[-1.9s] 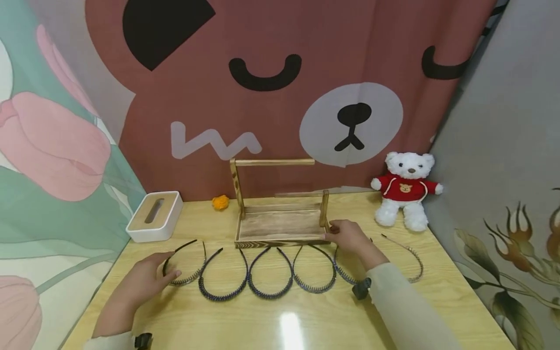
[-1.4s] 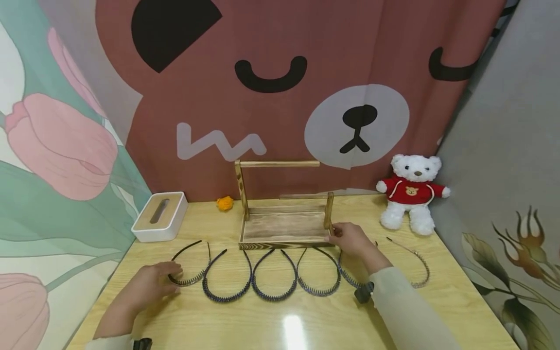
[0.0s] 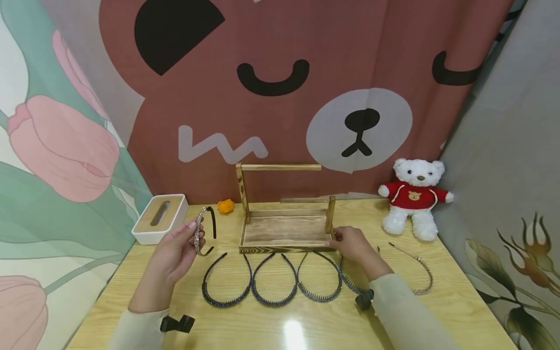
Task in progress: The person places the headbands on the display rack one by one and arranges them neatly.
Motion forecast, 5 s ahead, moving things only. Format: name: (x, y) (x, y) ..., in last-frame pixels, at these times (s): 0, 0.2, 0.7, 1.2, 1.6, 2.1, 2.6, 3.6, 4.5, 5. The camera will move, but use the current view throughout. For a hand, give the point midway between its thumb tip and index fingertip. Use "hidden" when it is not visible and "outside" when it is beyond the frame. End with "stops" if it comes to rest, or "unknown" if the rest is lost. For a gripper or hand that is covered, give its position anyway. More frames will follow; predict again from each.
silver rhinestone headband: (205, 231) (215, 218) (238, 161) (249, 151) (255, 178) stops
navy toothed headband: (227, 280) (227, 280) (227, 280) (227, 280) (227, 280) (227, 280) (227, 280) (229, 276) (193, 257) (193, 186)
left hand: (201, 222) (211, 206) (228, 149) (243, 139) (254, 166) (253, 168) (243, 231) (215, 303) (183, 240) (180, 184)

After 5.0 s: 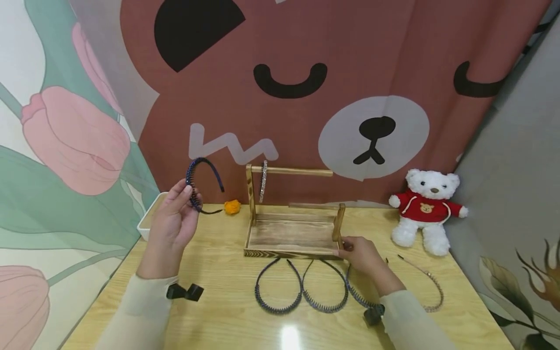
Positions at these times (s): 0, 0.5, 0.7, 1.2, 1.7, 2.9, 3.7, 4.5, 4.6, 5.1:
navy toothed headband: (204, 186) (240, 148) (248, 153) (256, 171) (257, 179) stops
dark toothed headband: (278, 285) (278, 285) (278, 285) (278, 285) (278, 285) (278, 285) (279, 285) (253, 267) (247, 260) (226, 217)
left hand: (191, 183) (235, 146) (246, 152) (255, 174) (257, 179) (258, 220) (265, 301) (242, 264) (236, 256) (212, 214)

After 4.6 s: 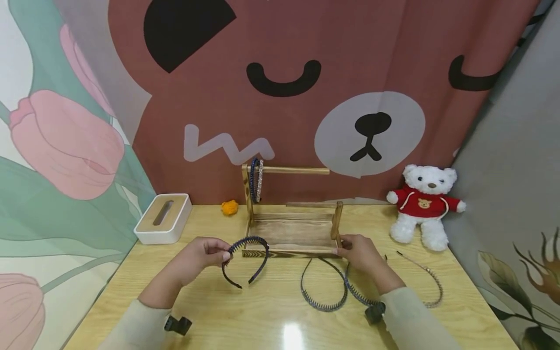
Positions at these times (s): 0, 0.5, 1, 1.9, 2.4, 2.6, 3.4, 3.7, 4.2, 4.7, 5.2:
dark toothed headband: (245, 261) (222, 219) (220, 150) (243, 161) (246, 173) (246, 176) (249, 180) stops
left hand: (234, 257) (208, 215) (215, 162) (238, 167) (245, 179) (245, 182) (248, 187) (249, 188) (245, 213) (253, 237) (254, 237)

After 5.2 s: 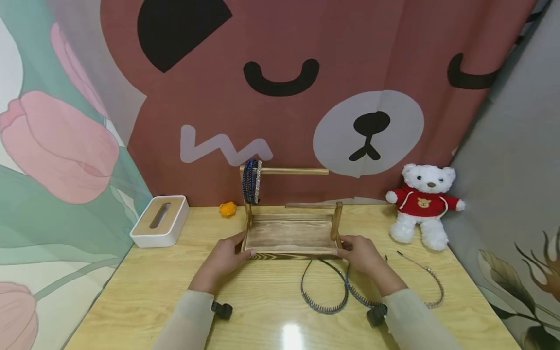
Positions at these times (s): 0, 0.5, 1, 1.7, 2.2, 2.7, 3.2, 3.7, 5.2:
blue rhinestone headband: (325, 287) (325, 287) (325, 287) (316, 295) (325, 258) (355, 210) (356, 174) (310, 172) (264, 183)
right hand: (338, 244) (339, 244) (348, 279) (331, 320) (335, 264) (371, 205) (367, 165) (317, 165) (287, 192)

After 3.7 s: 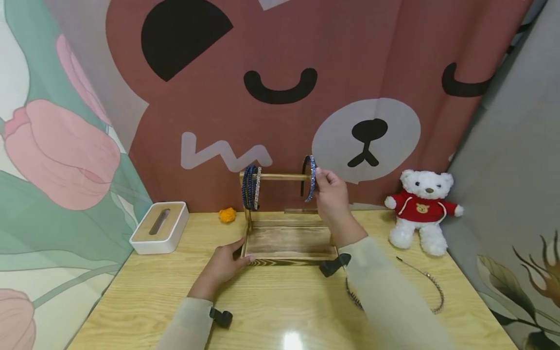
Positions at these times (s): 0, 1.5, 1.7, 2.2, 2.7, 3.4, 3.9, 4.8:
blue rhinestone headband: (309, 178) (263, 189) stops
blue sparkly toothed headband: (355, 294) (355, 294) (355, 294) (355, 294) (377, 282) (357, 293) (350, 275) (345, 180)
right hand: (316, 171) (286, 198) (305, 221) (377, 294) (394, 314) (369, 322) (372, 288) (356, 173)

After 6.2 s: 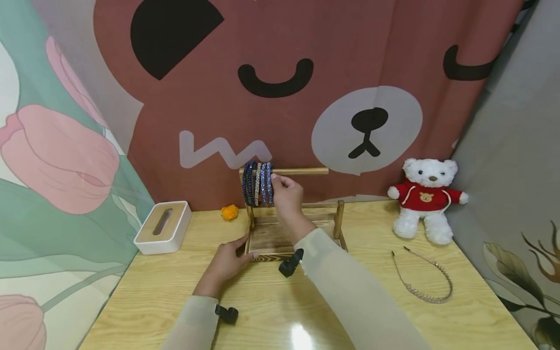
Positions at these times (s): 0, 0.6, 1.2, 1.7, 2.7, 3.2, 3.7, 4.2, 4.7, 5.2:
thin pink headband: (423, 275) (423, 275) (423, 275) (423, 274) (373, 258) (385, 200) (364, 177) (319, 172) (278, 185) (277, 186)
right hand: (273, 176) (334, 226) (442, 284) (450, 288) (394, 273) (400, 190) (379, 161) (327, 160) (281, 173) (278, 176)

